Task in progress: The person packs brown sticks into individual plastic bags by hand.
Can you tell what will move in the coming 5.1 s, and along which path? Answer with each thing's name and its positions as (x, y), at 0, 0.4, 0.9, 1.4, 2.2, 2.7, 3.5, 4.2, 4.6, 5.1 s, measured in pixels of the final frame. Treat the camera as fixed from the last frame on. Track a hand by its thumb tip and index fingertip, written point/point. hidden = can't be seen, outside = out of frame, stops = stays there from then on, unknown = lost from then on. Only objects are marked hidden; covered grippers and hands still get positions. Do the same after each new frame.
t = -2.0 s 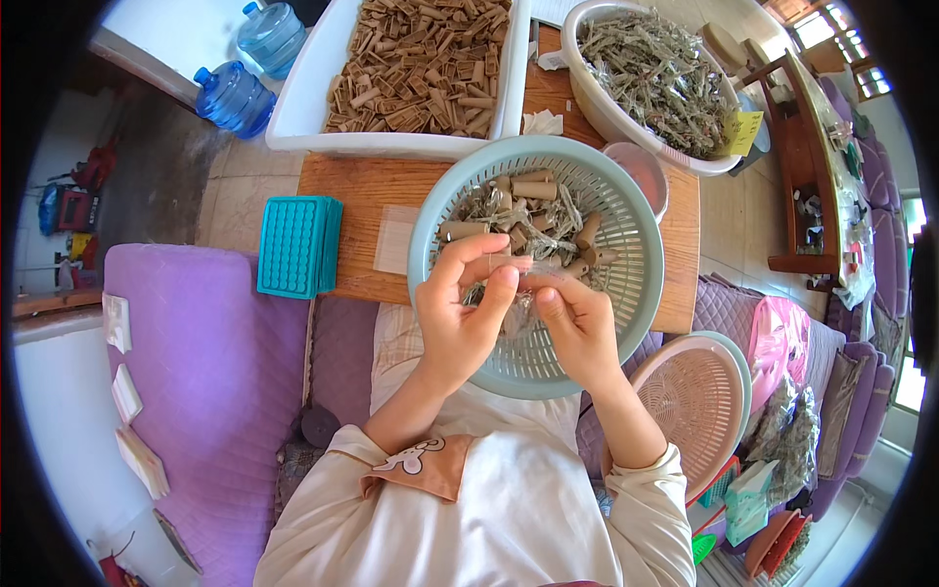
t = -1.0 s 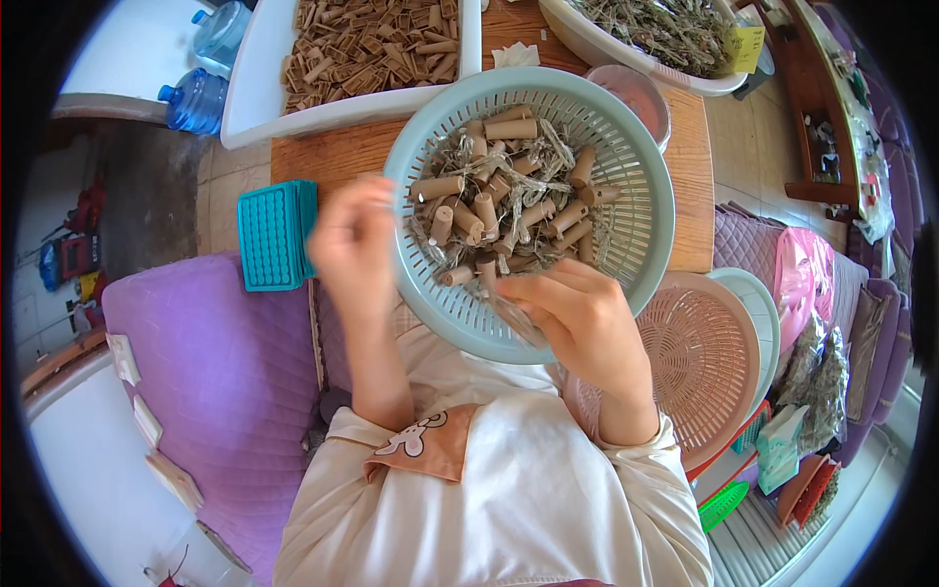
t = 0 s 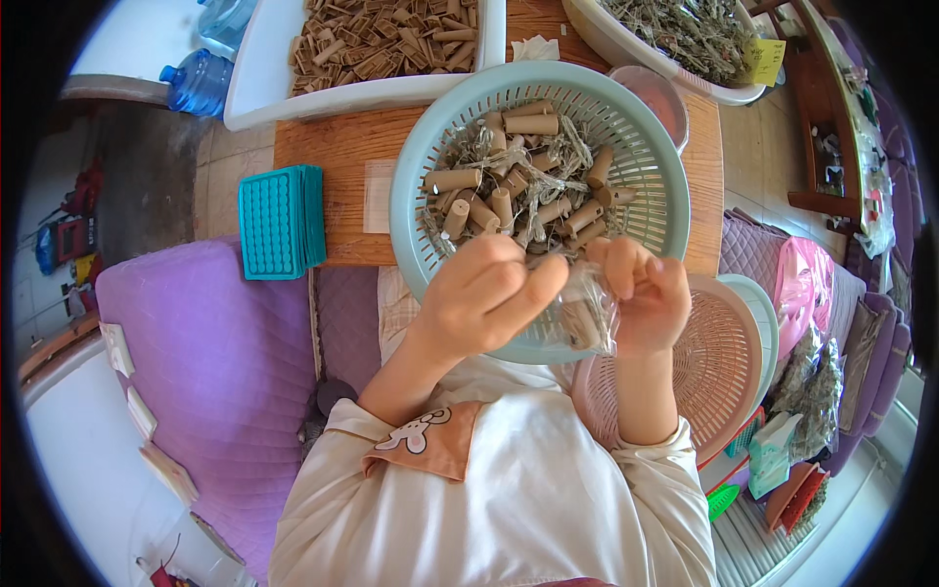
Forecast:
brown stick in clear plastic bag: (582, 316) (677, 356) hidden hidden hidden hidden hidden hidden hidden hidden
brown stick: (615, 195) (615, 195) (613, 198) (611, 175) (507, 261) (531, 224) (590, 207) (539, 275) (523, 262) (499, 256)
small clear plastic bag: hidden hidden (380, 188) (386, 191) (484, 294) (519, 257) (526, 258) (533, 277) (527, 270) (522, 243)
left hand: (544, 271)/(557, 265) (443, 212)/(441, 205) (365, 192)/(350, 184) (376, 198)/(365, 196) (522, 281)/(518, 237) (499, 241)/(492, 230) (505, 277)/(500, 236) (536, 299)/(531, 245) (530, 266)/(529, 220) (511, 246)/(511, 202)
right hand: (635, 266)/(629, 292) (696, 350)/(695, 334) (622, 206)/(618, 177) (629, 172)/(596, 158) (512, 279)/(504, 216) (532, 249)/(532, 201) (610, 228)/(623, 198) (559, 284)/(554, 254) (529, 273)/(531, 243) (547, 235)/(529, 203)

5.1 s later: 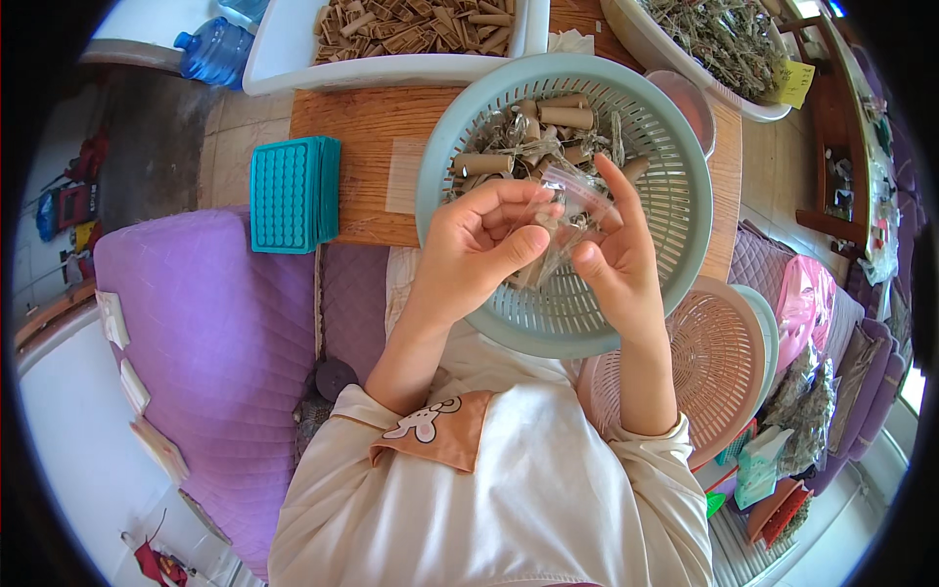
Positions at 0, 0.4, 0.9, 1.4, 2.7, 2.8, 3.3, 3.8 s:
brown stick: (538, 247) (557, 256) (562, 264) (569, 274) (687, 351) (684, 370) hidden hidden
small clear plastic bag: (555, 235) (563, 246) (564, 258) (566, 272) (684, 348) (682, 369) hidden hidden
brown stick: (634, 170) (634, 170) (634, 170) (634, 170) (634, 170) (634, 170) (632, 176) (658, 163)
left hand: (546, 237)/(547, 193) (543, 236)/(524, 189) (546, 252)/(558, 237) (431, 197)/(429, 207) (438, 210)/(408, 232) (398, 200)/(372, 224) (389, 220)/(409, 206) (418, 237)/(436, 234)
right hand: (584, 230)/(567, 195) (584, 236)/(561, 212) (559, 270)/(552, 245) (587, 278)/(582, 251) (696, 360)/(727, 362) (698, 386)/(714, 377) (641, 201)/(639, 173) (648, 191)/(656, 183)

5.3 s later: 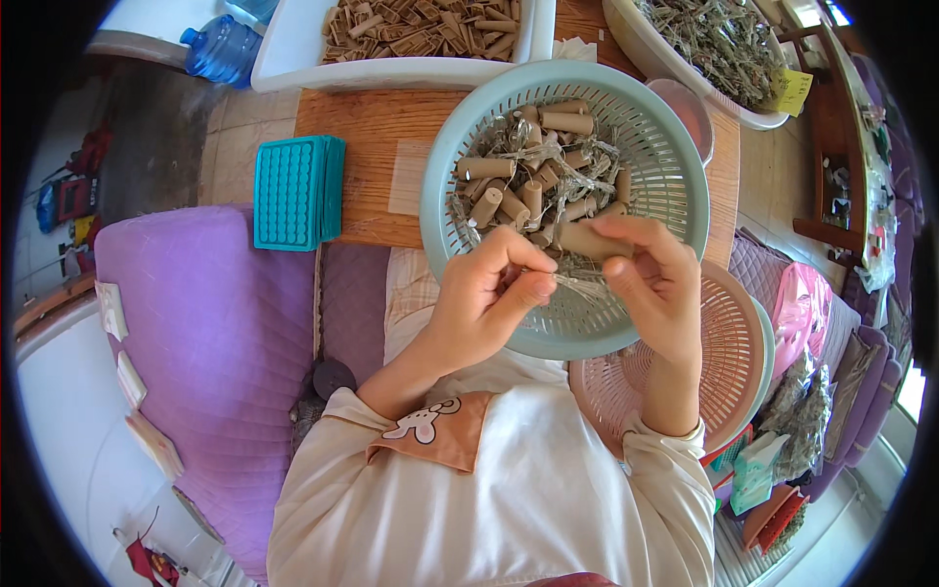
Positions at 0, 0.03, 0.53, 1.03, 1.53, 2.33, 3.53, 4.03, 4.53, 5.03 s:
brown stick: (593, 242) (588, 247) (583, 220) (605, 206) (593, 204) (565, 276) (604, 353) (610, 236) (575, 314) (562, 369)
small clear plastic bag: (411, 178) (411, 178) (411, 178) (411, 178) (388, 166) (504, 271) (567, 303) (545, 264) (533, 257) (546, 313)
left hand: (547, 272)/(536, 266) (551, 276)/(539, 269) (495, 230)/(475, 229) (417, 180)/(394, 168) (402, 170)/(377, 155) (508, 294)/(495, 237) (540, 326)/(534, 310) (514, 270)/(492, 241) (513, 271)/(487, 238) (518, 335)/(543, 263)
right hand: (598, 272)/(594, 236) (595, 269)/(591, 234) (592, 246)/(590, 210) (623, 226)/(623, 194) (615, 222)/(614, 191) (592, 305)/(616, 221) (635, 359)/(616, 322) (639, 262)/(661, 230) (635, 311)/(652, 238) (598, 367)/(582, 342)

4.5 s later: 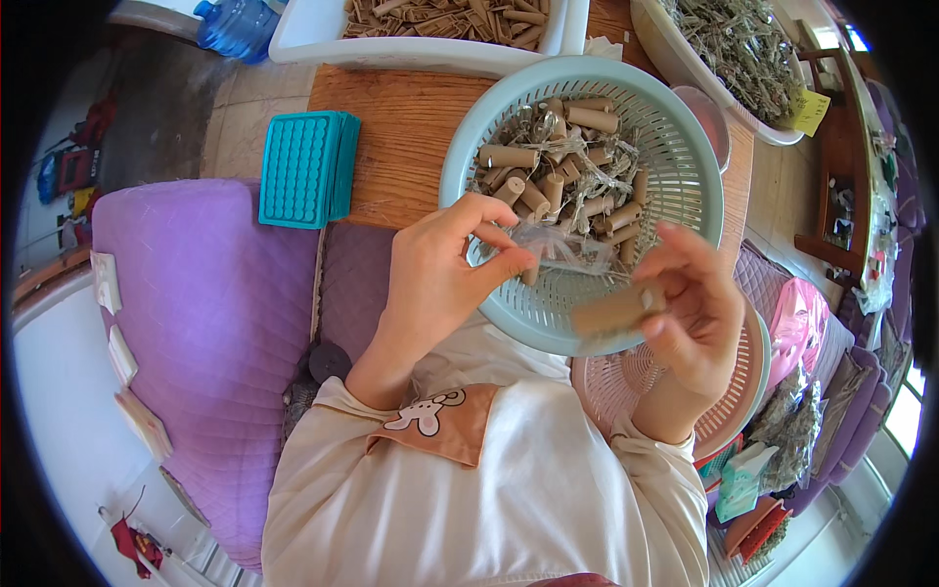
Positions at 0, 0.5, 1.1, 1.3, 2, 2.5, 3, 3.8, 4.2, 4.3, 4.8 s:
brown stick: (616, 310) (586, 364) (671, 252) (625, 247) (573, 279) (566, 284) (570, 291) hidden hidden hidden (601, 320)
small clear plastic bag: (560, 249) (568, 308) (584, 271) (571, 269) (570, 301) (571, 294) (580, 299) (602, 300) (579, 303) (559, 293) (614, 314)
left hand: (530, 263)/(506, 228) (537, 328)/(561, 257) (532, 269)/(526, 236) (531, 267)/(526, 233) (573, 306)/(571, 253) (576, 295)/(576, 242) (589, 294)/(581, 242) (580, 270)/(592, 244) (554, 253)/(565, 240) (512, 203)/(517, 195) (564, 266)/(558, 265)
right hand: (656, 310)/(678, 240) (611, 365)/(597, 339) (677, 286)/(708, 249) (640, 271)/(672, 242) (592, 288)/(616, 259) (576, 309)/(598, 267) (589, 295)/(602, 273) (596, 260)/(583, 221) (576, 287)/(576, 270) (575, 303)/(569, 278) (649, 290)/(622, 258)

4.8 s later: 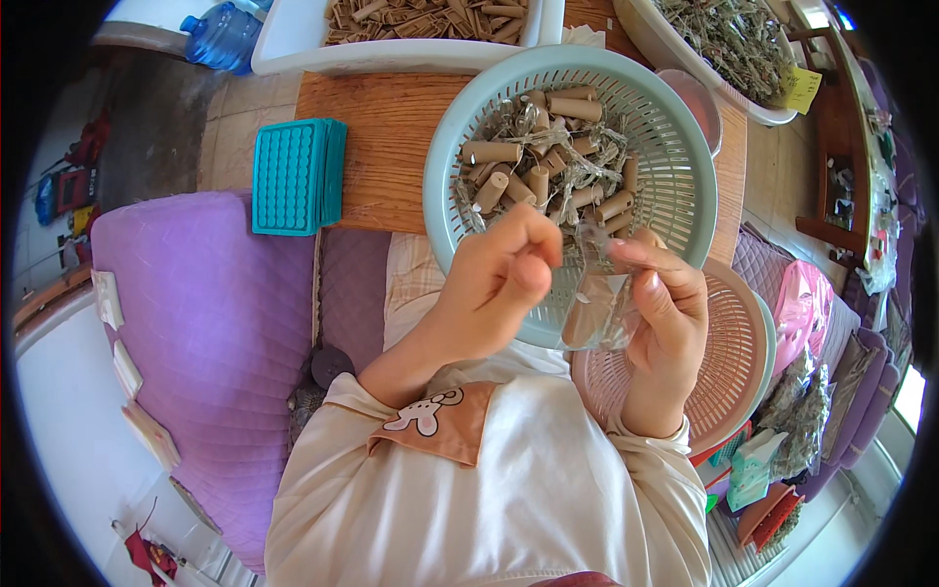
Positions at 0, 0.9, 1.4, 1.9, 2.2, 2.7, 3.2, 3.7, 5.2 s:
brown stick: (588, 311) (608, 345) (713, 355) hidden hidden hidden hidden hidden hidden
small clear plastic bag: (599, 304) (618, 336) (713, 355) hidden hidden hidden hidden hidden hidden
brown stick: (490, 191) (490, 191) (490, 191) (490, 191) (491, 190) (664, 156) (731, 226) (686, 190) (624, 201)
left hand: (547, 257)/(543, 257) (578, 306)/(581, 293) (203, 17)/(202, 15) (208, 37)/(210, 44) (242, 6)/(231, 9) (489, 194)/(489, 150) (588, 314)/(597, 260) (586, 261)/(581, 222) (147, 249)/(140, 252)
right hand: (637, 279)/(607, 246) (662, 313)/(657, 323) (707, 366)/(715, 342) (705, 325)/(705, 274) (524, 217)/(504, 185) (680, 168)/(640, 134) (749, 239)/(705, 200) (709, 207)/(655, 142) (620, 214)/(612, 171)

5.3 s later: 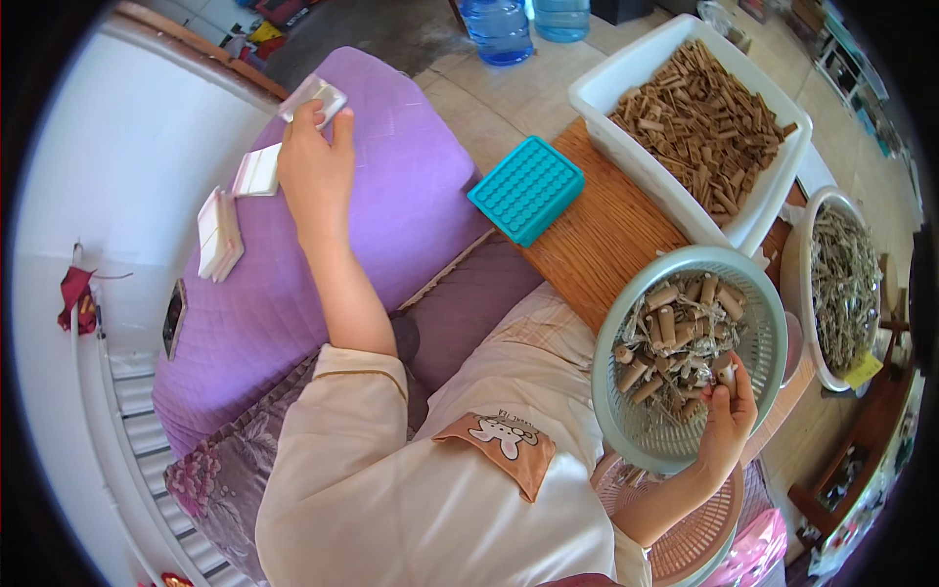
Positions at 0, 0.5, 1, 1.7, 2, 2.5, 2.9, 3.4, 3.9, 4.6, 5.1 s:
stack of clear plastic bags: (314, 100) (319, 104) (328, 102) (328, 104) (325, 105) (325, 107) (324, 103) (319, 105) (316, 120) (507, 241) (613, 263)
clear plastic wrapper: (314, 100) (316, 106) (326, 103) (329, 104) (326, 105) (326, 108) (325, 104) (326, 111) (316, 143) (332, 106) (332, 106)
left hand: (349, 112)/(333, 109) (321, 127)/(299, 112) (334, 116)/(325, 101) (332, 108)/(325, 97) (322, 105)/(324, 81) (320, 109)/(316, 80) (319, 102)/(312, 96) (321, 108)/(315, 101) (318, 132)/(321, 125) (459, 223)/(458, 210) (582, 304)/(596, 271)
right hand: (718, 383)/(729, 356) (724, 377)/(734, 351) (723, 378)/(732, 353) (721, 386)/(731, 358) (724, 386)/(728, 360) (470, 291)/(466, 250) (334, 184)/(328, 125) (336, 168)/(338, 151) (333, 169)/(335, 160) (591, 154)/(581, 141) (817, 348)/(816, 330)

